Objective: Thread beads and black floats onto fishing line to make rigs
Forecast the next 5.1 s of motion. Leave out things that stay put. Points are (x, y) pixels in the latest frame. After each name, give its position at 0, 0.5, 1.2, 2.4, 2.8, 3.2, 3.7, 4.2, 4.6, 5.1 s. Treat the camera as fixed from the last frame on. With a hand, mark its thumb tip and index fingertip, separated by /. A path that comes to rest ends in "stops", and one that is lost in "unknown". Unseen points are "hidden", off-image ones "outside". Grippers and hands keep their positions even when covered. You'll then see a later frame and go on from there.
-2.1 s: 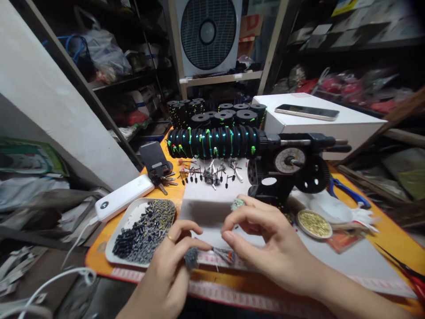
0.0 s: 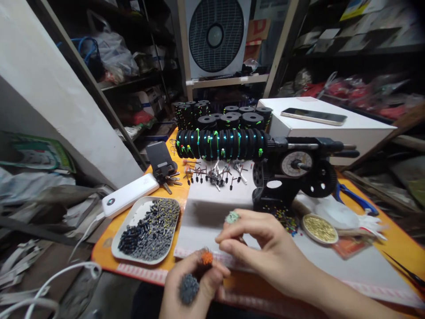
gray bead bundle on wires: hidden (195, 291) (182, 281) hidden hidden hidden hidden (174, 267) (191, 243) (188, 248)
pale green bead bundle on wires: (232, 218) (231, 228) (233, 224) (226, 246) (227, 248) (231, 241) (229, 238) (236, 219) (238, 217) (232, 221)
orange bead bundle on wires: hidden (215, 266) (189, 248) hidden hidden (195, 308) (166, 296) (191, 241) (197, 240) (206, 239)
right hand: (248, 237)/(245, 247) (246, 258)/(239, 263) (249, 244)/(247, 259) (246, 270)/(245, 281) (244, 274)/(242, 284) (245, 267)/(240, 273) (253, 260)/(248, 275) (265, 243)/(268, 254) (251, 241)/(244, 248) (248, 246)/(244, 254)

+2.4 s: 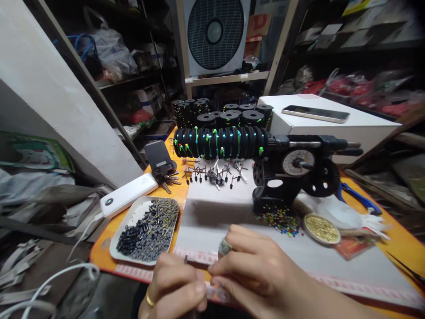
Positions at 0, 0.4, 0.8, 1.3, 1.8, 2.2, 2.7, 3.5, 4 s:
gray bead bundle on wires: hidden hidden hidden hidden (172, 269) (188, 245) (186, 250) (182, 259) (194, 251)
pale green bead bundle on wires: (225, 247) (226, 250) (230, 243) (227, 240) (235, 220) (237, 218) (231, 222) (230, 228) (232, 233)
orange bead bundle on wires: hidden hidden (191, 314) (161, 302) (188, 243) (195, 243) (202, 243) stops
right hand: (245, 272)/(244, 284) (243, 277)/(241, 287) (243, 270)/(239, 276) (252, 263)/(247, 278) (265, 245)/(268, 257) (251, 242)/(242, 250) (247, 248)/(243, 256) (250, 243)/(244, 254) (249, 248)/(245, 254)

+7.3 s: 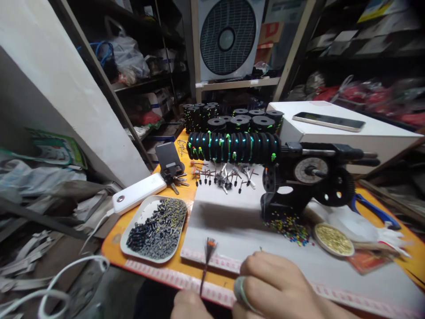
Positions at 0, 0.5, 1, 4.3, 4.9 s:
gray bead bundle on wires: hidden hidden (193, 291) (162, 298) (116, 214)
pale green bead bundle on wires: (240, 289) (238, 292) (243, 240) (242, 243) (243, 238)
right hand: (256, 297)/outside (256, 289)/outside (283, 267)/(277, 288) (264, 270)/(253, 283) unknown

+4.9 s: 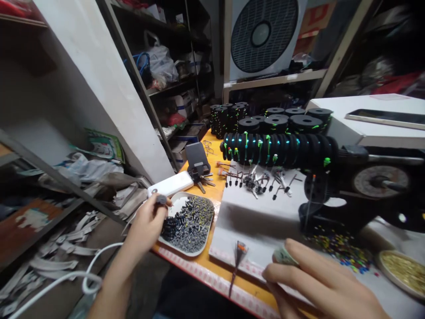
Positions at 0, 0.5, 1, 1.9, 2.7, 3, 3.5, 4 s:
gray bead bundle on wires: (161, 201) (180, 199) (180, 194) (231, 259) (229, 244) (226, 249) (222, 266) (219, 249)
pale green bead bundle on wires: (278, 242) (279, 238) (280, 236) (276, 247) (272, 247) (270, 244) (271, 244) (317, 239)
small black float: hidden hidden hidden hidden (239, 267) (240, 267) (245, 270) (266, 258)
left hand: (196, 199)/(200, 203) (214, 205)/(215, 196) (216, 204)/(216, 204) (296, 270)/(289, 260) (285, 266)/(282, 269) (289, 272)/(278, 270) (289, 273)/(281, 278) (274, 256)/(269, 265)

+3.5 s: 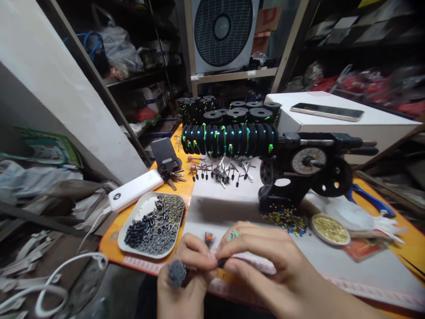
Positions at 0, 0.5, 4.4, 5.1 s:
gray bead bundle on wires: (176, 273) (178, 254) hidden hidden
pale green bead bundle on wires: (232, 236) (269, 222) hidden (229, 237)
blue-handled pliers: (371, 198) (371, 198) (363, 187) (365, 201)
small black float: (221, 263) (240, 246) (223, 218) hidden
left hand: (244, 261)/(239, 267) (235, 246)/(232, 256) unknown
right hand: (258, 254)/(244, 263) (280, 242)/(264, 242) (414, 192)/(416, 183) (263, 280)/(242, 261)

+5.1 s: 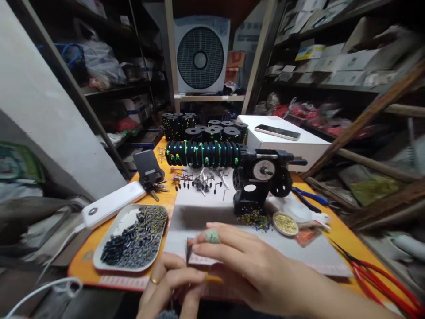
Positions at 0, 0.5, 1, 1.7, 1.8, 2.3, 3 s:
gray bead bundle on wires: hidden (166, 249) (202, 246) (182, 250) (181, 250) (193, 258) (181, 263)
pale green bead bundle on wires: (211, 237) (214, 223) (223, 218) (225, 223) (224, 225) (226, 229) (223, 234)
right hand: (239, 268)/(222, 255) (232, 242)/(226, 250) (233, 235)/(229, 241) (236, 239)/(229, 244) (235, 243)/(228, 248) (241, 244)/(231, 251) (237, 248)/(228, 254)

